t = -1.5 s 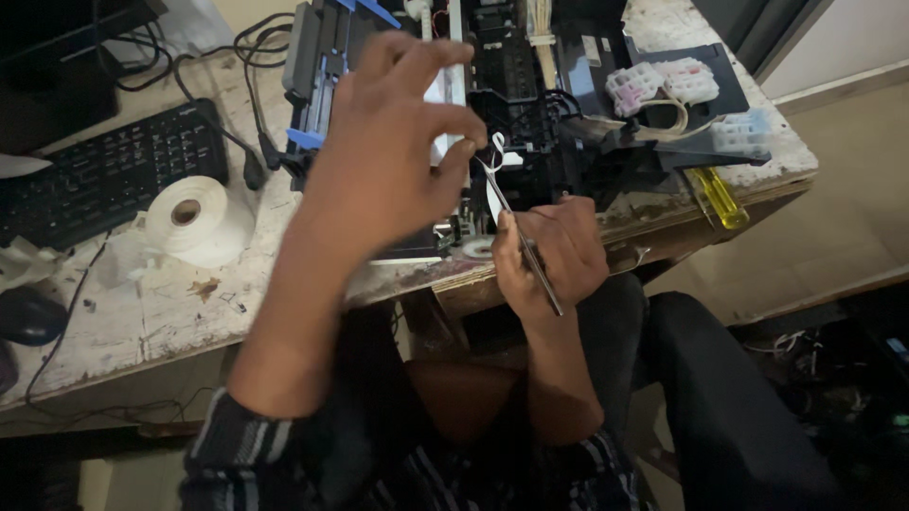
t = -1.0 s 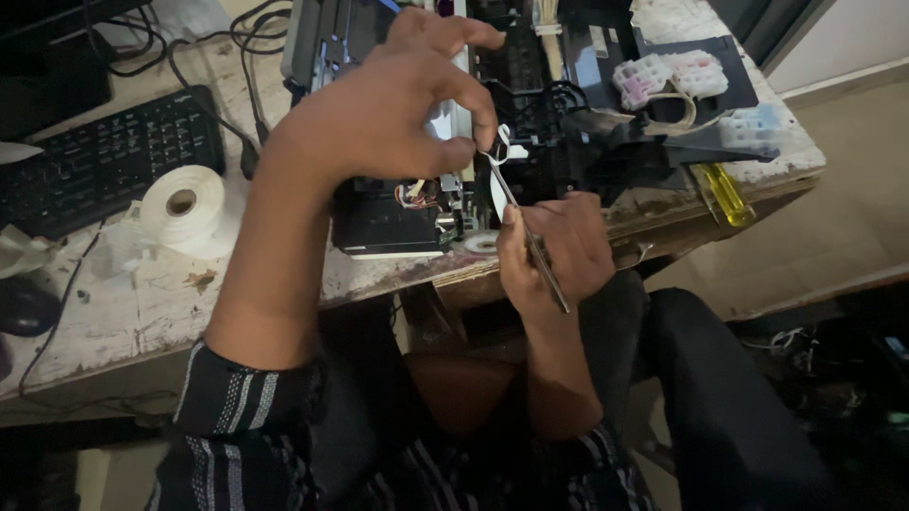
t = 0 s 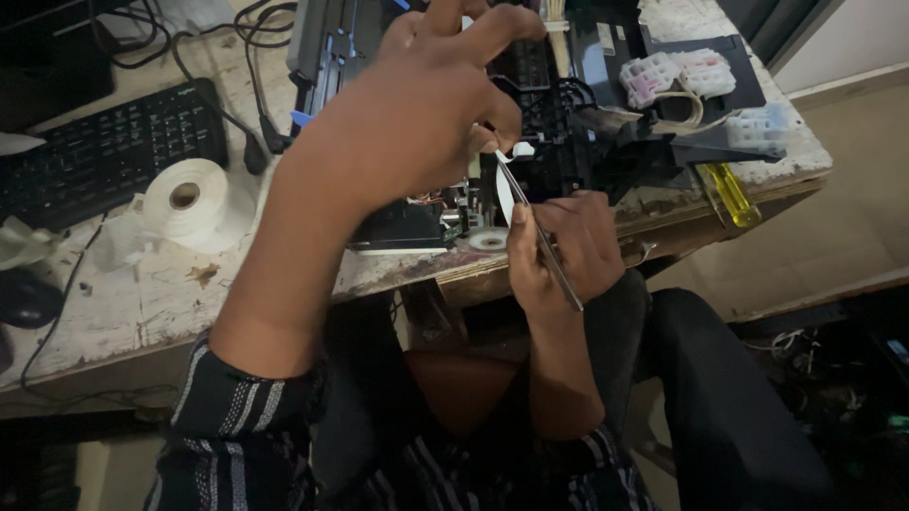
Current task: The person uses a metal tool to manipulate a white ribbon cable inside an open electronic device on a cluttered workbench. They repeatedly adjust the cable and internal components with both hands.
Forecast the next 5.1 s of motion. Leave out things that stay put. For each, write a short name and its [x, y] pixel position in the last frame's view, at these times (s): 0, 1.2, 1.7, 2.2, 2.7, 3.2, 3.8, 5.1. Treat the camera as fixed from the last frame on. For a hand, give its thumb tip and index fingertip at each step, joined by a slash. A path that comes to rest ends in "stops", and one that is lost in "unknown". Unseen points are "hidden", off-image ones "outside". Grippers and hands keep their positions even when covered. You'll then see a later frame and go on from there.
metal tweezers: [541, 238] [528, 242] [522, 237] [522, 237] [522, 243] [519, 237] stops
left hand: [487, 141]/[501, 138] [468, 97]/[484, 83] [363, 85]/[382, 73] [437, 132]/[429, 102] [503, 207]/[488, 150] [383, 140]/[358, 86] [340, 141]/[326, 97] [352, 140]/[333, 95]
right hand: [520, 195]/[533, 214] [512, 204]/[519, 211] [503, 198]/[514, 201] [502, 200]/[515, 201] [507, 219]/[517, 199] [503, 200]/[513, 202] [504, 193]/[514, 207] [501, 189]/[503, 202]

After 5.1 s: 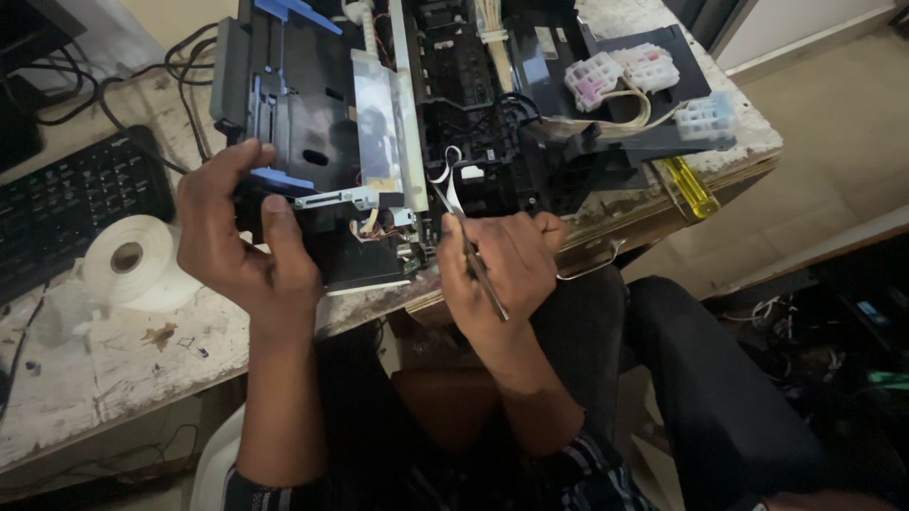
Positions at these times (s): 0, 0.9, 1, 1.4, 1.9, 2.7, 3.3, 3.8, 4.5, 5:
left hand: [278, 192]/[252, 148] [281, 191]/[261, 154] [282, 190]/[260, 152] [291, 196]/[266, 149] [449, 237]/[428, 191] [408, 243]/[371, 186] [408, 243]/[360, 197] [409, 241]/[364, 200] [430, 208]/[426, 175] [422, 183]/[420, 176]
right hand: [448, 216]/[452, 229] [449, 218]/[458, 236] [448, 219]/[458, 237] [450, 221]/[459, 235] [450, 243]/[463, 233] [455, 231]/[468, 249] [446, 224]/[461, 236] [449, 220]/[460, 236] [457, 224]/[471, 238] [446, 221]/[463, 236]

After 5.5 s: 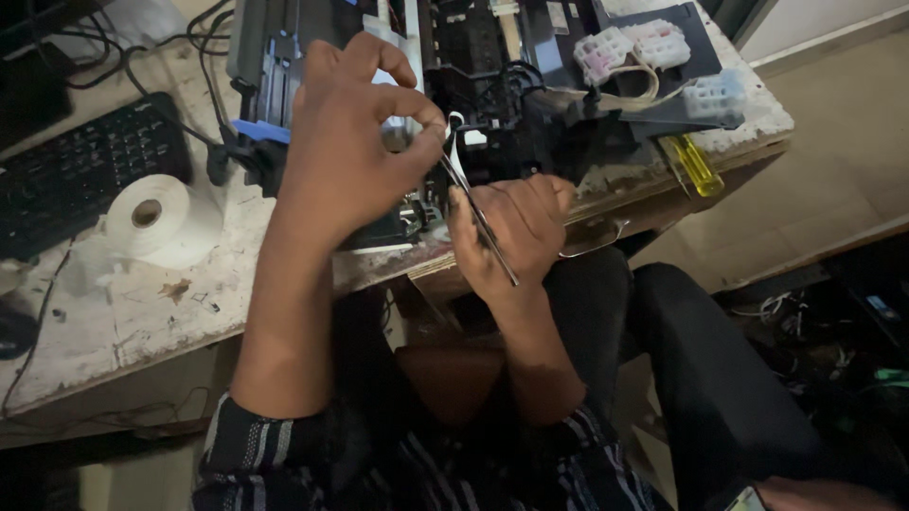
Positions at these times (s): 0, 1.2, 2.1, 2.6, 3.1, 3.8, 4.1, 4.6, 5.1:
left hand: [432, 137]/[429, 129] [433, 137]/[430, 129] [438, 185]/[430, 142] [436, 191]/[434, 149] [382, 173]/[339, 99] [378, 166]/[351, 102] [377, 169]/[355, 102] [379, 167]/[355, 101] [380, 169]/[366, 110]

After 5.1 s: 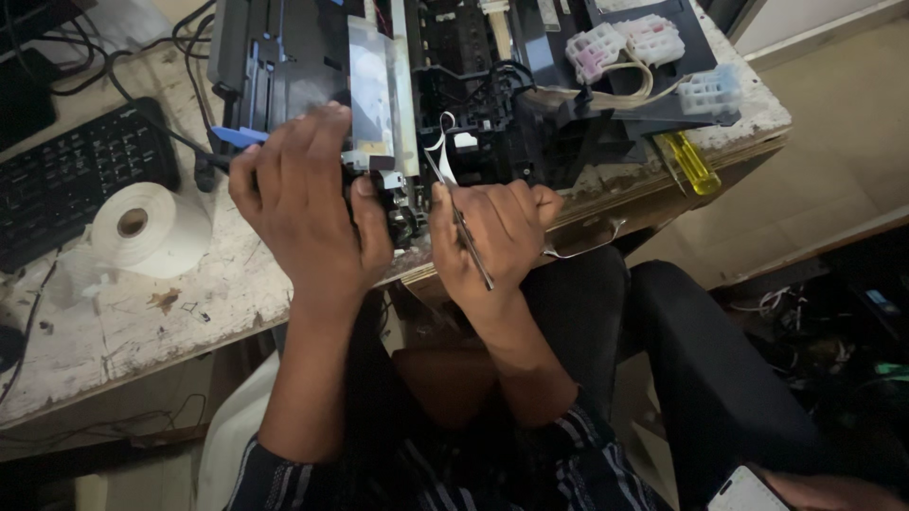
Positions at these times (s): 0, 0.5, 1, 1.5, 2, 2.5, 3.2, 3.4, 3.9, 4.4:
metal tweezers: [460, 223] [459, 223] [461, 221] [458, 220] [457, 220] [461, 228] [491, 235] [492, 245] [481, 251] [482, 260]
right hand: [437, 187]/[446, 197] [437, 187]/[446, 196] [436, 190]/[451, 205] [433, 187]/[447, 193] [435, 192]/[446, 190] [438, 203]/[446, 189] [459, 211]/[481, 215] [454, 216]/[483, 220] [430, 246]/[453, 213] [442, 230]/[461, 227]

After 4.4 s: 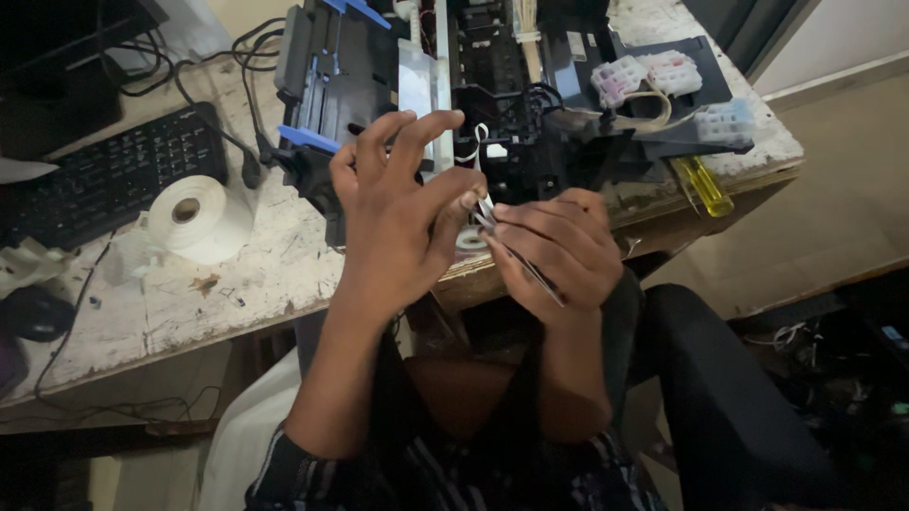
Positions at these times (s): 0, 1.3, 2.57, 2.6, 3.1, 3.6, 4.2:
metal tweezers: [518, 260] [516, 224] [515, 221] stops
left hand: [459, 202]/[476, 192] [456, 209]/[460, 146] [447, 140]/[461, 129] [447, 140]/[461, 129] [444, 143]/[460, 127] [457, 136]/[464, 126] [459, 136]/[481, 101]
right hand: [482, 231]/[501, 228] [488, 195]/[512, 224] [489, 193]/[515, 229] [490, 193]/[516, 230] [497, 184]/[518, 227] [487, 192]/[515, 225] [490, 191]/[520, 224]

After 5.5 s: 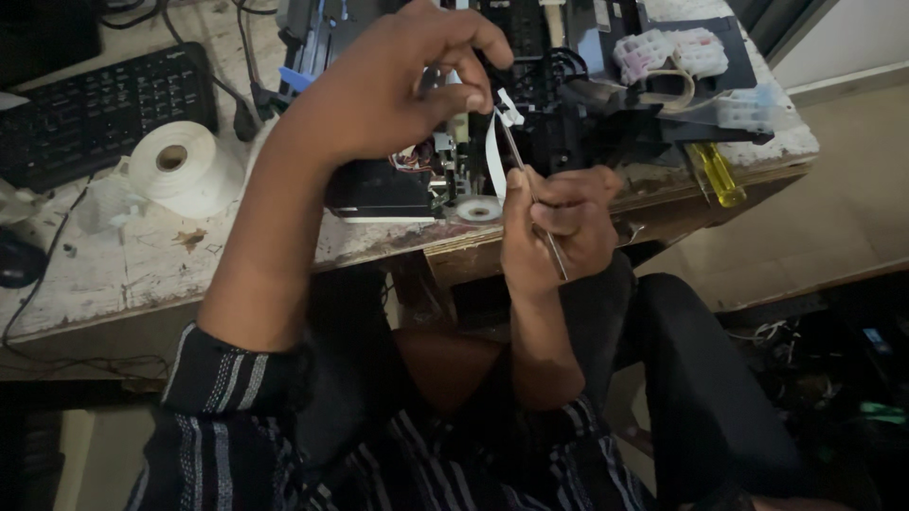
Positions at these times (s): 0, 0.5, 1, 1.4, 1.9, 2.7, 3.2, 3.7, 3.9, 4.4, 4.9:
metal tweezers: [531, 196] [522, 201] [541, 207] [561, 177] [545, 139] [538, 154] [537, 143] [540, 145] [536, 150] [547, 155] [586, 198]
white ribbon cable: [491, 142] [492, 148] [493, 155] [491, 154] [503, 118] [490, 135] [501, 119] [502, 119] [499, 121] [493, 150] [496, 170]
left hand: [490, 95]/[504, 62] [485, 106]/[496, 65] [485, 109]/[499, 61] [487, 110]/[497, 58] [491, 109]/[501, 54] [491, 113]/[498, 59] [492, 118]/[502, 61] [489, 122]/[496, 69] [490, 123]/[497, 70] [492, 123]/[496, 71] [496, 118]/[485, 70]
right hand: [514, 165]/[532, 216] [502, 171]/[524, 216] [520, 185]/[550, 222] [528, 160]/[534, 150] [494, 124]/[515, 124] [498, 134]/[513, 132] [494, 128]/[508, 134] [498, 135]/[513, 129] [500, 133]/[513, 124] [521, 142]/[532, 121] [563, 187]/[577, 152]

